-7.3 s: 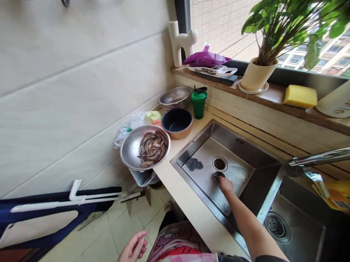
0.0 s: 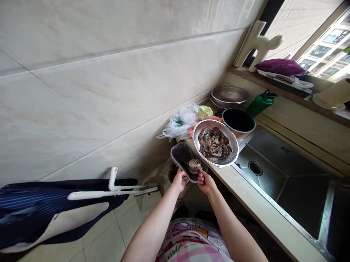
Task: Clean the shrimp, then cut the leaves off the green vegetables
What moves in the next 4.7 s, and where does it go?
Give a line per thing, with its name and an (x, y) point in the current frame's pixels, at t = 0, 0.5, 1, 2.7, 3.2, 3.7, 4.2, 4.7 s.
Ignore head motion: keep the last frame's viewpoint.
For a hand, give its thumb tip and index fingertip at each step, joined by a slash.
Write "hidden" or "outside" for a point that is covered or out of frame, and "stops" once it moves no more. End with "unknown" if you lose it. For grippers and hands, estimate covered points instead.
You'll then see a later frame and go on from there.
metal sink drain strainer: (194, 166) (194, 169) (198, 175) (254, 167) stops
green and white dishcloth: hidden hidden hidden hidden (322, 200) (338, 198) (292, 156) (257, 131)
right hand: (199, 171)/(201, 175) (201, 172)/(198, 175) (201, 173)/(200, 179) (276, 180)/(271, 176) outside (344, 199)/(335, 202) (298, 151)/(298, 151) (257, 138)/(254, 132)

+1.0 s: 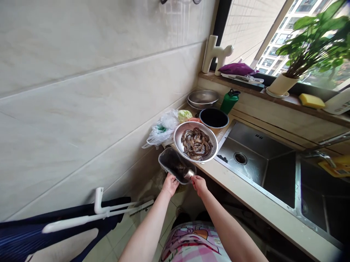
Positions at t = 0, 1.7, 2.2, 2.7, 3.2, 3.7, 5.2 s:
metal sink drain strainer: (189, 175) (241, 157) stops
green and white dishcloth: hidden hidden (297, 173) (308, 168) (267, 140) (236, 123) (251, 170)
right hand: (190, 172)/(190, 178) (258, 164)/(254, 161) (331, 199)/(325, 196) (311, 168)/(306, 173) (269, 135)/(270, 135) (236, 130)/(233, 125) (255, 174)/(244, 175)

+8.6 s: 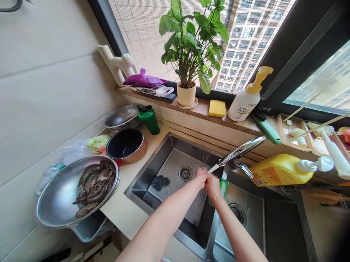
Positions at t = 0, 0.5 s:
chrome faucet lever: (246, 170) (239, 160)
left hand: (207, 165)/(209, 165) (202, 168)/(205, 171)
right hand: (205, 178)/(200, 179) (236, 162)/(239, 156)

